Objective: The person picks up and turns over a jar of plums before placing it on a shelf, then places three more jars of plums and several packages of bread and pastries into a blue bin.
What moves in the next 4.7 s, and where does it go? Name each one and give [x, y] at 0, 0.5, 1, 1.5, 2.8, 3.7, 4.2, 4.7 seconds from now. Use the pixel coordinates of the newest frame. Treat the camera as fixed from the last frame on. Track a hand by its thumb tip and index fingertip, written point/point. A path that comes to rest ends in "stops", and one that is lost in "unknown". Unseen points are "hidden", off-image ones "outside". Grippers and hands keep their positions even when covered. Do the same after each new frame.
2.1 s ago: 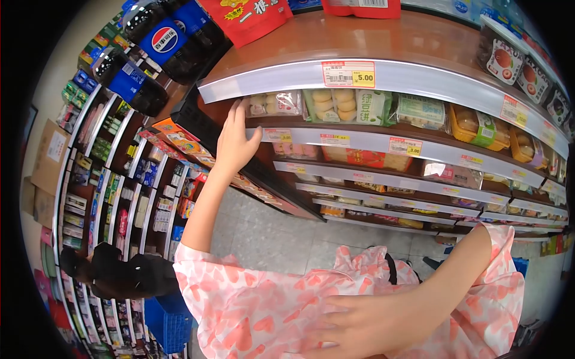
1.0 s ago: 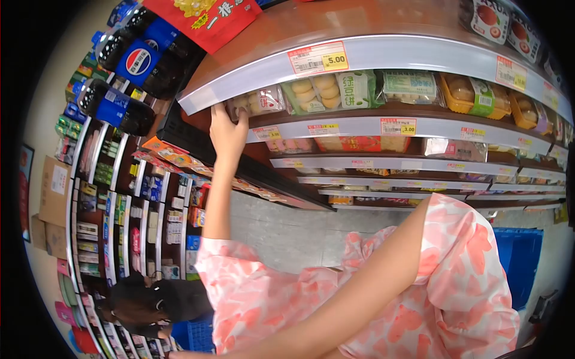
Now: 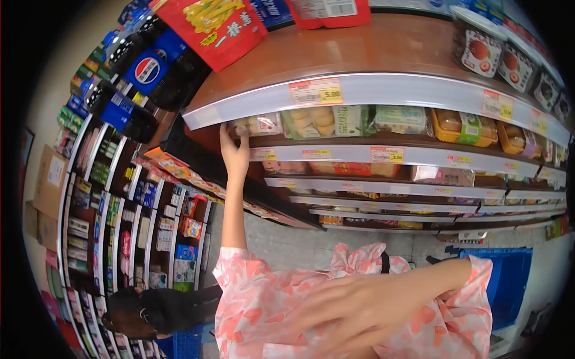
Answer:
pink and white pack of round pastries: [256, 126] [258, 125] [254, 127] [242, 146] [468, 305] [396, 255] [270, 190] [253, 127]
left hand: [243, 131]/[227, 121] [243, 121]/[234, 121] [242, 123]/[238, 119] [229, 155]/[221, 150] [469, 302]/[468, 290] [375, 258]/[374, 245] [249, 201]/[250, 190] [226, 125]/[227, 119]
right hand: [339, 350]/[315, 354] [409, 257]/[397, 232] [407, 262]/[399, 241] [415, 272]/[409, 253] [477, 312]/[473, 306] [432, 275]/[431, 245] [364, 243]/[358, 215] [417, 238]/[416, 225]

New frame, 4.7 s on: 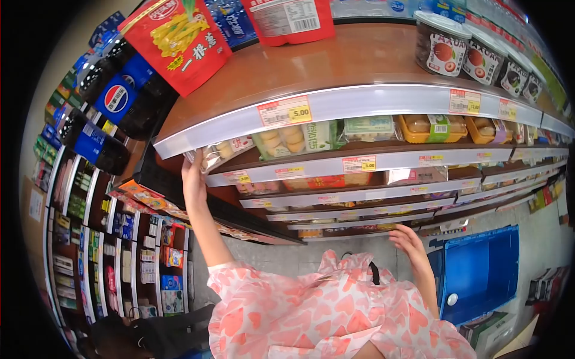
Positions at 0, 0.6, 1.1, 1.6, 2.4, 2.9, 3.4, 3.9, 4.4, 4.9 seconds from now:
clear jar of plums with a silver lid: [452, 300] [452, 300] [452, 300] [453, 297] [454, 292] [481, 277] [490, 287] [477, 288] [507, 280] [556, 249]
left hand: [197, 151]/[198, 145] [200, 154]/[192, 149] [415, 227]/[425, 215] [442, 277]/[445, 268] [437, 283]/[441, 276] [465, 285]/[475, 271] [471, 290]/[488, 269] [466, 305]/[468, 279] [465, 300]/[468, 272] [447, 284]/[449, 265]
right hand: [400, 238]/[397, 226] [414, 239]/[411, 229] [463, 279]/[468, 273] [452, 294]/[463, 292] [450, 293]/[460, 293] [474, 284]/[485, 282] [485, 301]/[504, 278] [470, 306]/[492, 274] [494, 288]/[519, 261] [543, 248]/[566, 230]

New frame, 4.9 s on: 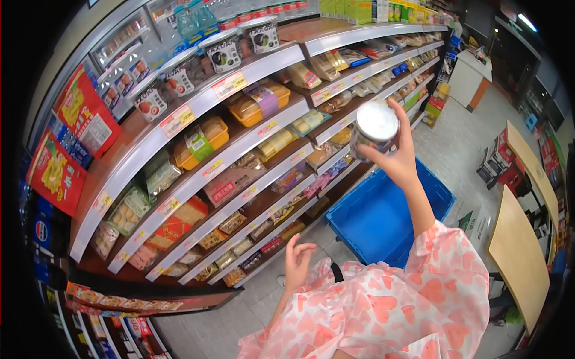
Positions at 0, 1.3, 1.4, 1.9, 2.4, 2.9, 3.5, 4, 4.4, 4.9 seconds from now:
clear jar of plums with a silver lid: [374, 130] [298, 14] stops
left hand: [310, 251]/[299, 235] [280, 257]/[267, 246] [284, 256]/[271, 245] [296, 261]/[281, 249] [298, 261]/[284, 249] [305, 265]/[294, 253] [314, 269]/[304, 257] [320, 268]/[321, 256] [325, 275]/[332, 267] [421, 300]/[427, 295]
right hand: [362, 146]/[390, 100] [287, 16]/[309, 1] [287, 16]/[308, 1] [292, 32]/[318, 11] [296, 31]/[313, 15] [288, 27]/[311, 12] [303, 28]/[319, 13] [369, 230]/[375, 217] [374, 280]/[379, 272] [437, 307]/[440, 300]

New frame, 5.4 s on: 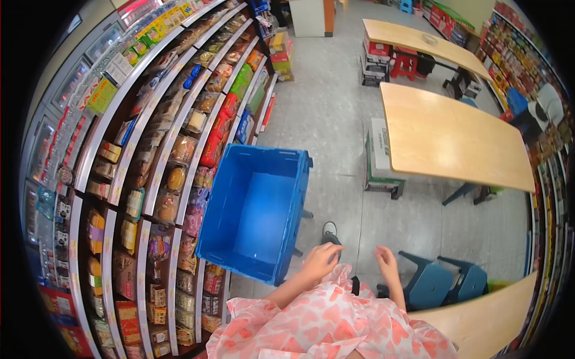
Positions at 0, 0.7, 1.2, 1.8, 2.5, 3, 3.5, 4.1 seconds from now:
left hand: [336, 255]/[342, 248] [310, 131]/[310, 125] [292, 93]/[288, 91] [263, 72]/[262, 71] [217, 67]/[216, 65] [194, 43]/[190, 40] [184, 41]/[176, 44] [182, 42]/[173, 47]
right hand: [376, 255]/[376, 247] [339, 133]/[337, 130] [313, 81]/[309, 81] [277, 67]/[273, 68] [234, 54]/[231, 54] [231, 40]/[228, 41] [227, 35]/[225, 36] [233, 34]/[230, 35]

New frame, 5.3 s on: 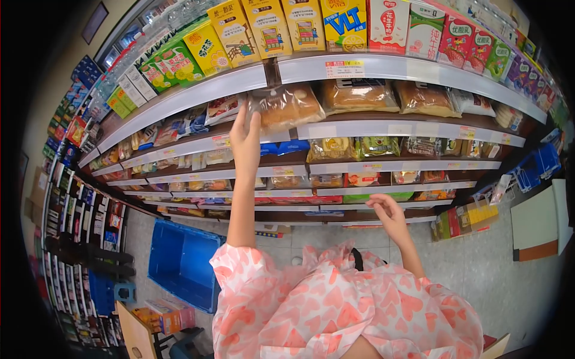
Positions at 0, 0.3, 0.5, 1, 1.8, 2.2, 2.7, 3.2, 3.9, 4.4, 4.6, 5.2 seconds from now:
clear bag of brown bread with a round white label: [285, 107] [300, 161] [310, 199] [262, 260] [229, 298] [229, 297] [233, 279] [213, 260] [197, 254] [171, 265] [185, 267] [210, 257]
left hand: [258, 114]/[246, 102] [275, 190]/[261, 168] [286, 233]/[275, 210] [250, 295]/[233, 268] [224, 317]/[215, 290] [224, 313]/[219, 289] [230, 296]/[222, 274] [215, 274]/[205, 266] [196, 265]/[190, 259] [175, 269]/[167, 271] [189, 271]/[179, 269] [214, 263]/[208, 261]
right hand: [375, 206]/[371, 196] [354, 194]/[344, 181] [333, 209]/[325, 196] [275, 273]/[283, 253] [235, 317]/[246, 290] [232, 314]/[244, 289] [237, 292]/[249, 269] [219, 261]/[228, 242] [202, 251]/[209, 237] [182, 251]/[184, 240] [186, 256]/[189, 245] [202, 261]/[208, 253]

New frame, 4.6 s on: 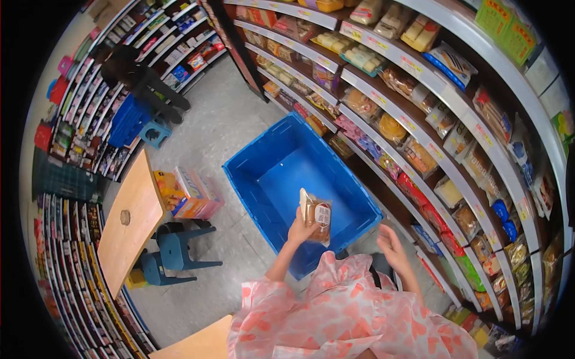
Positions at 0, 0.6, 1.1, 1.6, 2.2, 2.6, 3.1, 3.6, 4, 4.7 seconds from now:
clear bag of brown bread with a round white label: [316, 216] [332, 210] [337, 214] [333, 210] [333, 210] [333, 210] [333, 210] hidden hidden hidden
left hand: [319, 224]/[298, 206] [332, 220]/[321, 208] [332, 220]/[327, 207] [334, 221]/[330, 214] [360, 232]/[358, 223] [408, 280]/[414, 266] [444, 315]/[452, 307] [537, 281]/[545, 277] [552, 265]/[558, 245] [551, 263]/[553, 250]
right hand: [377, 242]/[381, 225] [384, 256]/[388, 245] [382, 256]/[385, 246] [382, 264]/[386, 252] [405, 291]/[411, 278] [426, 334]/[434, 323] [436, 350]/[441, 344] [503, 317]/[510, 311] unknown

